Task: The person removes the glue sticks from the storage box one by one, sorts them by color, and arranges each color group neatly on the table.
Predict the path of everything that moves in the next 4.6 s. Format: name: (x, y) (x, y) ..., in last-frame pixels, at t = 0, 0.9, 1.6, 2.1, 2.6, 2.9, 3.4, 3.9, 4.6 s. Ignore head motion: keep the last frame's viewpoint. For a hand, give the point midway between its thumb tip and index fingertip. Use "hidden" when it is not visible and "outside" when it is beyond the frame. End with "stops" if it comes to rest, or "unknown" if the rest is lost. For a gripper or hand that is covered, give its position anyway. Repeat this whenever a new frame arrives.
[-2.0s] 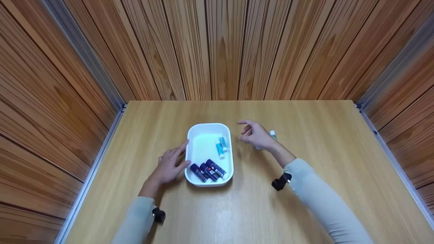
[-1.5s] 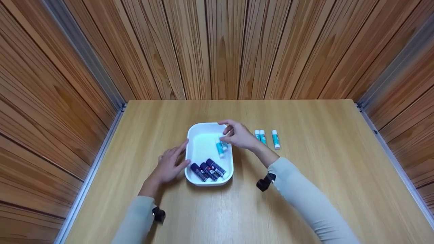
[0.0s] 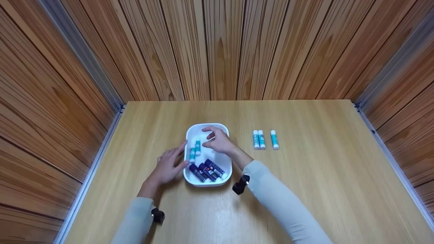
teal and white glue stick: (198, 147) (198, 142) (200, 143) (199, 142) (199, 142) (198, 140) (201, 138) (205, 131) (226, 125)
right hand: (205, 138) (199, 143) (199, 147) (198, 147) (198, 147) (197, 146) (201, 143) (206, 138) (229, 130)

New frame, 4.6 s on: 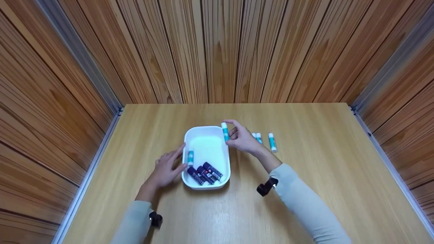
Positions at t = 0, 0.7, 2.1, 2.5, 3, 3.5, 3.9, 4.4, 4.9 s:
teal and white glue stick: (225, 132) (244, 131) (278, 135) (277, 138) (272, 139) (269, 142) stops
right hand: (228, 133) (246, 131) (281, 135) (280, 137) (275, 138) (272, 139) (271, 139) (274, 136) (261, 136)

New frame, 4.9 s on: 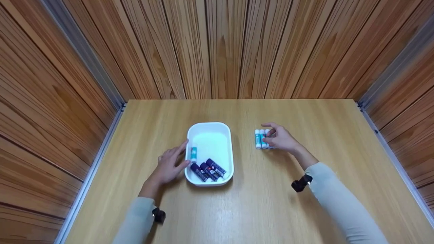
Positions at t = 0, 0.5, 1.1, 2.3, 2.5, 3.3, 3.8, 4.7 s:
right hand: (265, 133) (245, 135) (219, 134) (198, 148) (196, 151) stops

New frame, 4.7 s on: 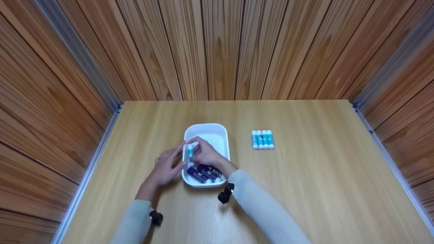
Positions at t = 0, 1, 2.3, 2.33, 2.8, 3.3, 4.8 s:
teal and white glue stick: (191, 152) (203, 140) (247, 132) (249, 132) (264, 132) (276, 135) (274, 138)
right hand: (191, 153) (205, 140) (249, 131) (250, 131) (265, 131) (278, 134) (276, 135)

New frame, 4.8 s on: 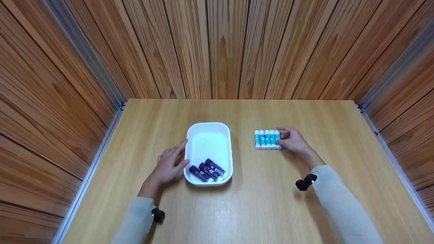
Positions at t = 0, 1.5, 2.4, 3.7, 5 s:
right hand: (279, 135) (262, 135) (220, 147) (202, 165) (200, 165)

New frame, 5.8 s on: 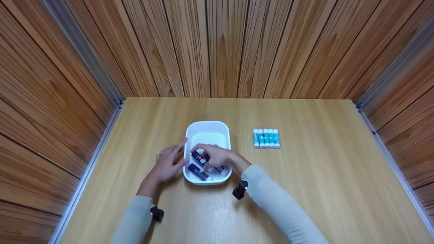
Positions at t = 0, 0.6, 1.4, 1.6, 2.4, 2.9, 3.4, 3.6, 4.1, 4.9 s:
dark purple glue stick: (201, 161) (200, 153) (203, 145) (204, 144) (218, 144) (233, 145) (248, 149) (255, 155) (260, 162) (261, 163)
right hand: (201, 161) (199, 153) (202, 144) (204, 142) (217, 142) (232, 143) (248, 147) (254, 152) (260, 158) (260, 158)

